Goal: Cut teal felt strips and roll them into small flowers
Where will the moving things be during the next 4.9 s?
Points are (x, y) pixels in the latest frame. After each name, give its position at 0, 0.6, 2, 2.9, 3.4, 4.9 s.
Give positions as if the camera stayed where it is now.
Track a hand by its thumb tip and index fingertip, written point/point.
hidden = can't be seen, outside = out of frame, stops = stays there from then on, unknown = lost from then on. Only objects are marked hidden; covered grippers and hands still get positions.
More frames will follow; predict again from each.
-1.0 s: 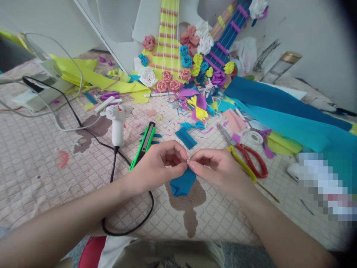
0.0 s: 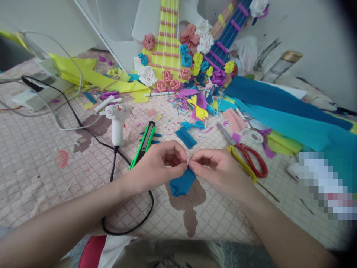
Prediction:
teal felt piece for rolling: (182, 181) (183, 180) (186, 170) (179, 165) (181, 164) (186, 170)
left hand: (190, 167)/(185, 163) (190, 167)/(187, 163) (190, 160)/(189, 166) (185, 152)/(182, 158) (176, 153)/(180, 149) (180, 177)/(181, 178)
right hand: (188, 164)/(188, 170) (189, 165)/(188, 171) (193, 154)/(194, 161) (198, 157)/(190, 160) (195, 163)/(189, 164) (197, 173)/(197, 178)

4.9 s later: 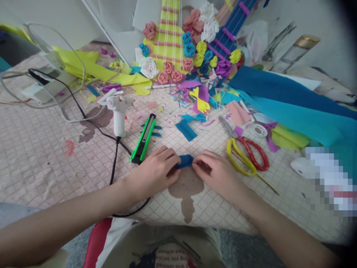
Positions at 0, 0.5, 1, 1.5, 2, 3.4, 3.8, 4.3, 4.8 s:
left hand: (179, 167)/(179, 169) (176, 169)/(176, 170) (177, 172)/(177, 173) (180, 171)/(176, 171) (177, 164)/(175, 169) (175, 164)/(172, 168) stops
right hand: (195, 164)/(195, 169) (196, 165)/(195, 169) (196, 167)/(193, 169) (196, 165)/(195, 169) (195, 164)/(196, 168) (195, 163)/(199, 163) (189, 177)/(181, 167) (195, 175)/(187, 167) (199, 173)/(191, 167)

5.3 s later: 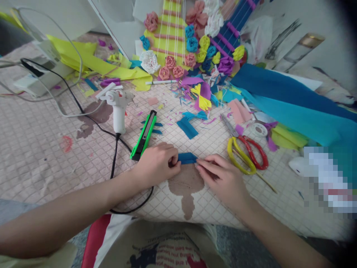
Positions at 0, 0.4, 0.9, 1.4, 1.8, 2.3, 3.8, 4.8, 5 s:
left hand: (176, 162)/(172, 166) (176, 161)/(172, 166) (176, 162)/(172, 166) (176, 162)/(172, 166) (176, 162)/(172, 166) (176, 161)/(172, 166) (176, 161)/(171, 166) (177, 161)/(176, 156) (176, 161)/(179, 154)
right hand: (200, 166)/(195, 162) (199, 167)/(194, 163) (199, 167)/(194, 164) (195, 165)/(195, 165) (196, 164)/(195, 164) (197, 166)/(196, 169) (196, 162)/(199, 168) (191, 156)/(193, 161) (189, 149)/(189, 155)

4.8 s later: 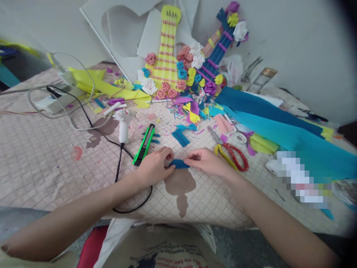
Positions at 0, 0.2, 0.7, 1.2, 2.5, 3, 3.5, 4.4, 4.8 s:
teal felt piece for rolling: (178, 164) (180, 164) (178, 167) (179, 156) (183, 159) (181, 157) (178, 158) stops
left hand: (172, 166)/(172, 161) (172, 166)/(174, 159) (167, 164)/(172, 159) (171, 156)/(170, 148) (181, 159)/(188, 159) (181, 153)/(185, 153) (166, 155)/(172, 157) (174, 161)/(172, 162) (174, 159)/(172, 163)
right hand: (184, 160)/(186, 165) (183, 155)/(182, 160) (171, 166)/(172, 163) (178, 146)/(179, 150) unknown

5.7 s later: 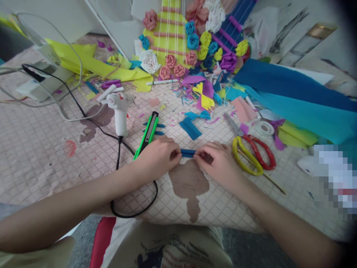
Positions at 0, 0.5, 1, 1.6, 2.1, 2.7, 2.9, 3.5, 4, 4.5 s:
left hand: (179, 154)/(178, 159) (177, 154)/(176, 159) (177, 154)/(179, 152) (178, 153)/(185, 154) (181, 154)/(185, 155) (184, 157)/(188, 152) (183, 155)/(187, 154) (182, 155)/(184, 151) (183, 156)/(183, 156) (183, 151)/(183, 154)
right hand: (196, 156)/(197, 159) (196, 155)/(196, 159) (197, 155)/(202, 156) (195, 157)/(192, 157) (196, 154)/(194, 155) (193, 156)/(192, 154) (193, 155)/(192, 154) (195, 155)/(192, 157) (195, 155)/(193, 156) (194, 151)/(192, 152)

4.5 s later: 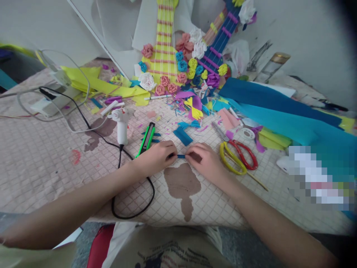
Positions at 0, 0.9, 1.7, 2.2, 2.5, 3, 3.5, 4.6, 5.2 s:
teal felt piece for rolling: (181, 156) (181, 156) (186, 154) (178, 158) (168, 149) (159, 147) (151, 146) hidden hidden
teal felt rectangle: (182, 136) (182, 136) (182, 136) (182, 136) (182, 136) (182, 136) (182, 136) (181, 135) (191, 143)
green and black utility knife: (146, 142) (146, 142) (146, 142) (146, 142) (145, 142) (143, 140) (140, 137) (147, 136) (145, 141)
left hand: (176, 156)/(177, 158) (178, 158)/(180, 158) (181, 157)/(179, 163) (171, 159)/(166, 170) (148, 150)/(137, 149) (144, 149)/(136, 153) (141, 149)/(132, 153) (165, 138)/(156, 146) (189, 140)/(182, 151)
right hand: (187, 155)/(185, 157) (184, 159)/(182, 159) (190, 156)/(188, 153) (186, 158)/(184, 161) (175, 151)/(175, 154) (164, 148)/(164, 148) (150, 147)/(152, 145) (184, 140)/(186, 141) (191, 143)/(193, 150)

